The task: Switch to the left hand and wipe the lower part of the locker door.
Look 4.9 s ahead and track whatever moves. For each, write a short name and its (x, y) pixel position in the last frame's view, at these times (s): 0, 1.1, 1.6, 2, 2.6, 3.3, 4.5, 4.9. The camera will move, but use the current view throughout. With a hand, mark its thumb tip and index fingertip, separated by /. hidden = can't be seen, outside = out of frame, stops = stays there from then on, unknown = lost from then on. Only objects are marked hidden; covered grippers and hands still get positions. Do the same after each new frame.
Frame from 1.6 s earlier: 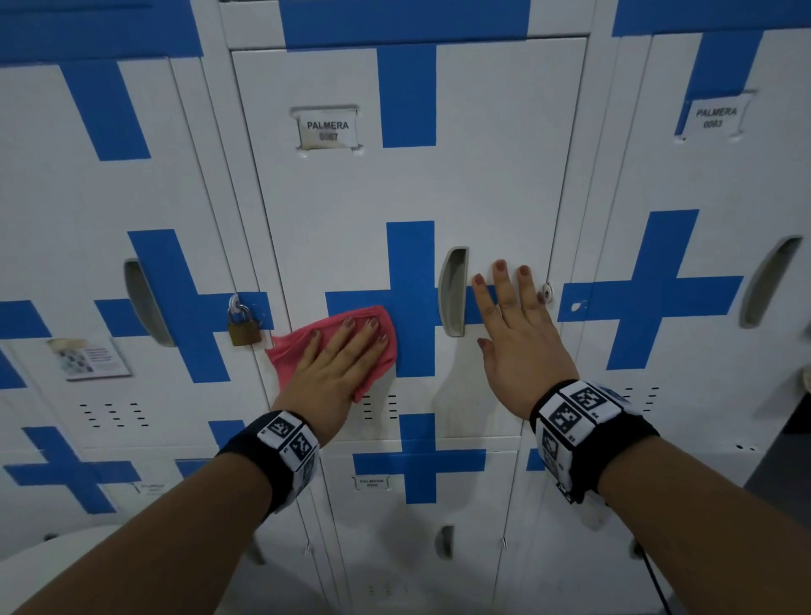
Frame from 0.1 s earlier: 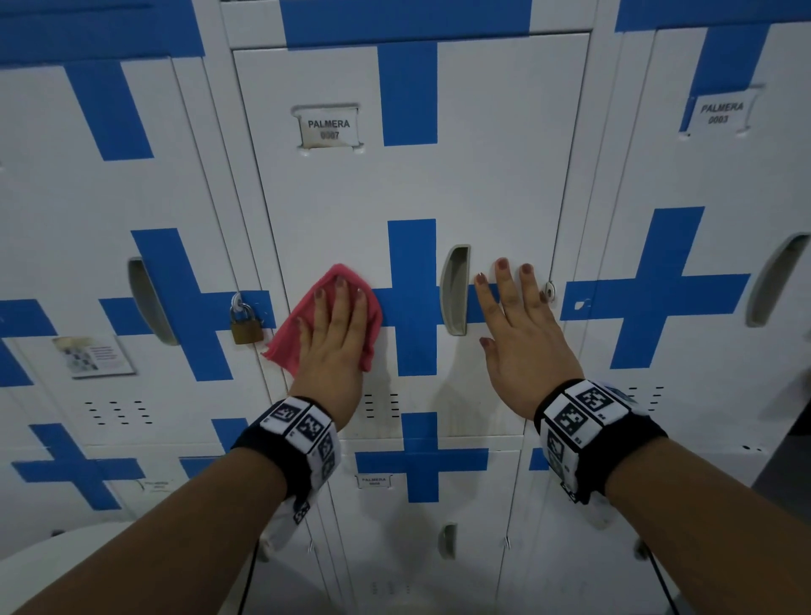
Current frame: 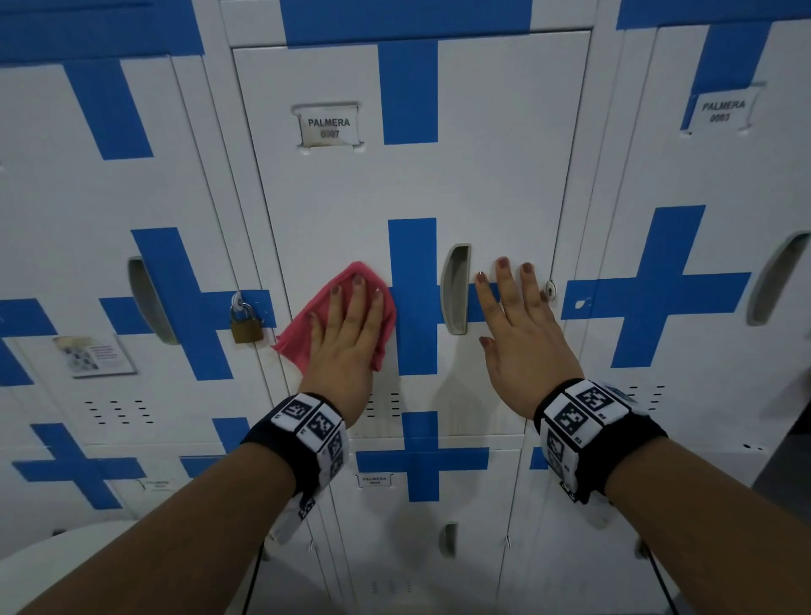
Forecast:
pink towel: (340, 317) (352, 344) (335, 388) (336, 360) (350, 395) (379, 380) (340, 414) (346, 382)
left hand: (364, 355)/(373, 288) (372, 384)/(401, 325) (343, 427)/(389, 380) (356, 401)/(378, 341) (338, 459)/(400, 385) (392, 418)/(432, 364) (331, 471)/(388, 412) (361, 429)/(390, 365)
right hand: (486, 336)/(486, 275) (488, 336)/(486, 274) (488, 336)/(487, 274) (486, 334)/(485, 275) (489, 336)/(486, 275) (481, 338)/(485, 277) (504, 387)/(511, 331) (501, 387)/(511, 330)

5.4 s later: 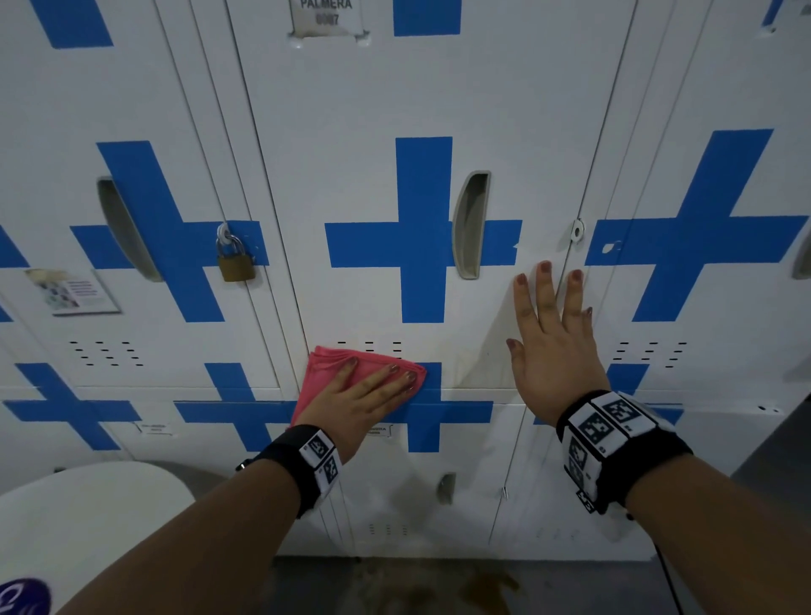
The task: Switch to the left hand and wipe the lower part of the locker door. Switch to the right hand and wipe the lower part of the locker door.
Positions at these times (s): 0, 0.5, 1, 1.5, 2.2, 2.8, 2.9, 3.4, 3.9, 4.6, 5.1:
pink towel: (355, 380) (326, 357) (336, 387) (318, 366) (288, 385) (286, 381) (274, 386) (311, 354) (399, 373) (488, 447) (541, 327)
left hand: (362, 415)/(410, 383) (330, 411)/(372, 347) (343, 430)/(391, 394) (313, 429)/(364, 360) (286, 435)/(341, 380) (292, 422)/(341, 383) (278, 425)/(331, 387) (329, 395)/(333, 328) (422, 357)/(399, 309) (452, 367)/(461, 355) (404, 370)/(394, 279)
right hand: (512, 339)/(526, 278) (512, 339)/(527, 277) (510, 341)/(526, 278) (507, 339)/(525, 276) (509, 338)/(529, 277) (510, 340)/(529, 276) (510, 340)/(529, 276) (513, 336)/(528, 276) (459, 383)/(455, 342) (494, 397)/(477, 389) (519, 325)/(551, 269)

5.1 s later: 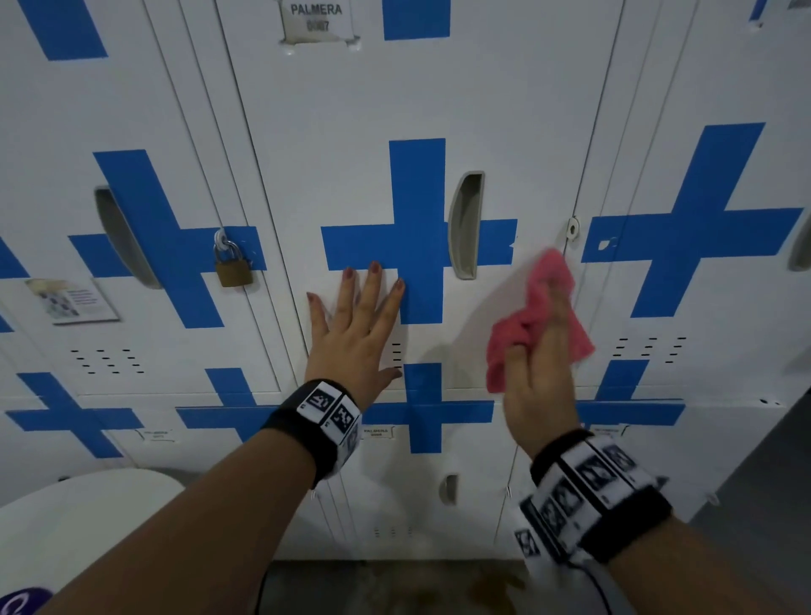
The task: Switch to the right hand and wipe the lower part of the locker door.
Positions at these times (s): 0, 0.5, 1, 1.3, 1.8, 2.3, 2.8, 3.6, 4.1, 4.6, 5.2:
pink towel: (539, 325) (475, 349) (521, 356) (497, 348) (498, 378) (483, 368) (521, 379) (528, 397) (485, 396) (541, 392) (520, 412)
right hand: (516, 323)/(547, 266) (449, 391)/(437, 340) (488, 395)/(491, 338) (458, 390)/(457, 330) (479, 416)/(469, 364) (460, 416)/(446, 354) (508, 430)/(494, 366) (516, 450)/(499, 384) (483, 442)/(455, 386) (517, 428)/(518, 368) (516, 461)/(495, 398)

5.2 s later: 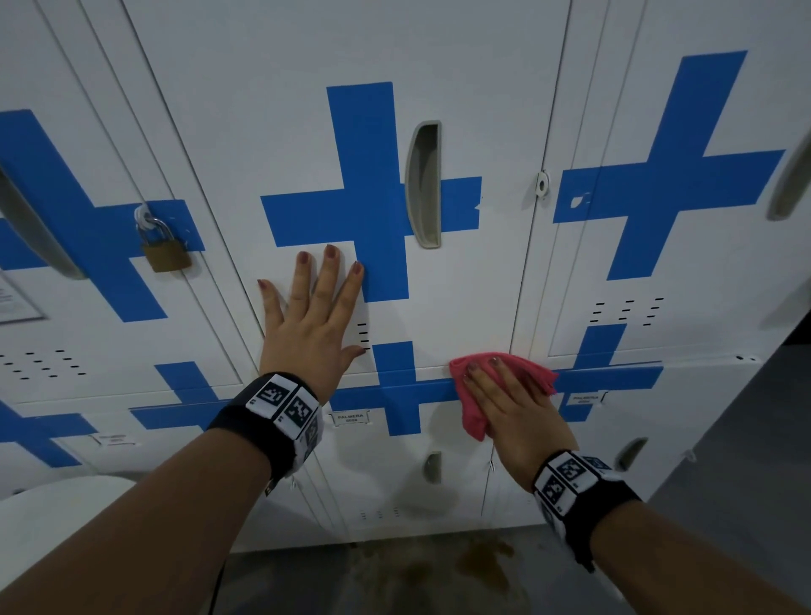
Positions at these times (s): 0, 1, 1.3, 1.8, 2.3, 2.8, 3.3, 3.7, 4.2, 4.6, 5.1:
pink towel: (498, 387) (524, 391) (530, 365) (511, 319) (523, 333) (457, 291) (497, 303) (483, 238) (472, 161) (437, 216) (442, 272)
left hand: (364, 350)/(348, 263) (365, 351)/(350, 266) (365, 351)/(350, 265) (365, 351)/(351, 265) (364, 353)/(351, 265) (362, 355)/(351, 266) (360, 356)/(349, 264) (360, 364)/(352, 267) (363, 360)/(352, 267) (364, 364)/(352, 267) (364, 386)/(355, 292)
right hand: (496, 437)/(472, 375) (502, 426)/(506, 363) (500, 402)/(518, 334) (475, 355)/(482, 294) (493, 357)/(506, 301) (421, 331)/(423, 264) (465, 330)/(474, 271) (446, 245)/(465, 184) (422, 187)/(428, 103) (400, 272)/(383, 199) (415, 327)/(398, 260)

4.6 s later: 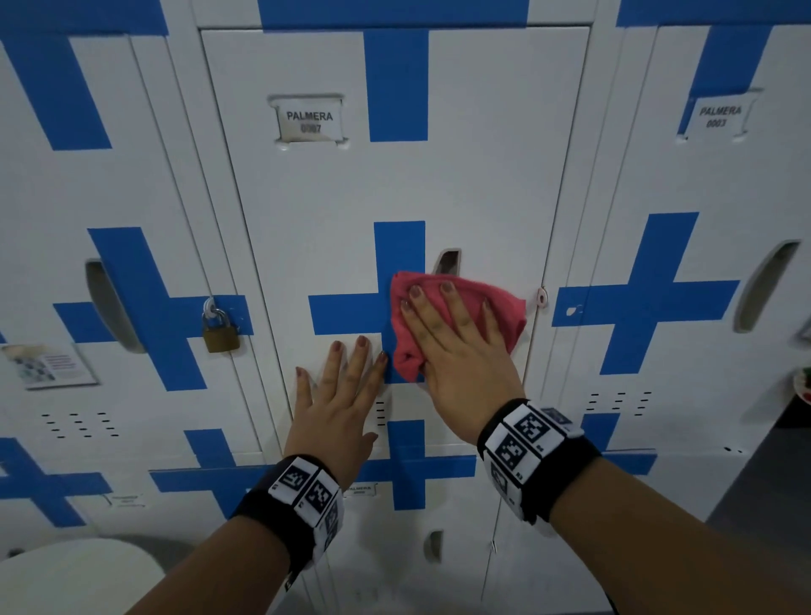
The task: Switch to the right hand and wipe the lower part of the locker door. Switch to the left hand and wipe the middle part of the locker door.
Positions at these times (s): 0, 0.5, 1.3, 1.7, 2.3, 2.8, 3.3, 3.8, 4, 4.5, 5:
pink towel: (454, 317) (455, 361) (458, 416) (430, 396) (402, 447) (349, 353) (357, 339) (340, 397) (334, 405) (327, 445) (416, 478)
left hand: (379, 440)/(377, 353) (378, 461)/(376, 374) (408, 451)/(393, 370) (374, 432)/(346, 361) (359, 395)/(392, 366) (328, 320)/(334, 286) (380, 377)/(363, 315) (317, 453)/(372, 390) (328, 439)/(378, 399) (328, 486)/(377, 427) (431, 434)/(432, 425)
right hand: (419, 361)/(409, 301) (428, 409)/(417, 348) (436, 383)/(417, 344) (438, 329)/(417, 329) (445, 405)/(429, 400) (471, 379)/(458, 352) (470, 390)/(487, 320) (471, 391)/(486, 320) (475, 391)/(485, 320) (477, 392)/(490, 319) (458, 430)/(467, 364)

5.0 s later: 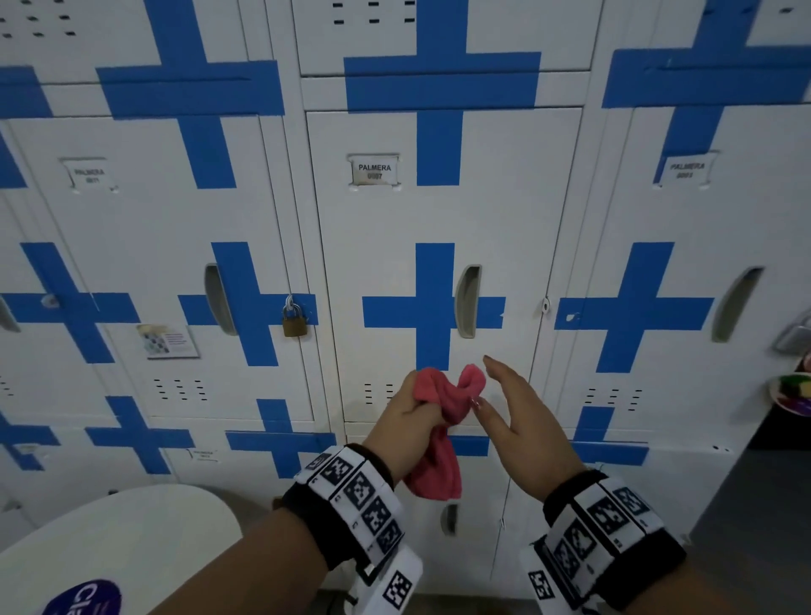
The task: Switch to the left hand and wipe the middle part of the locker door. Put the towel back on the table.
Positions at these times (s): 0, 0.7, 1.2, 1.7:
pink towel: (441, 429) (412, 514) (259, 592) outside
left hand: (453, 399)/(454, 392) (379, 455)/(391, 446) (205, 538)/(203, 543) (118, 602)/(114, 610)
right hand: (472, 396)/(482, 352) (402, 478)/(417, 408) (287, 552)/(284, 500) (218, 610)/(189, 586)

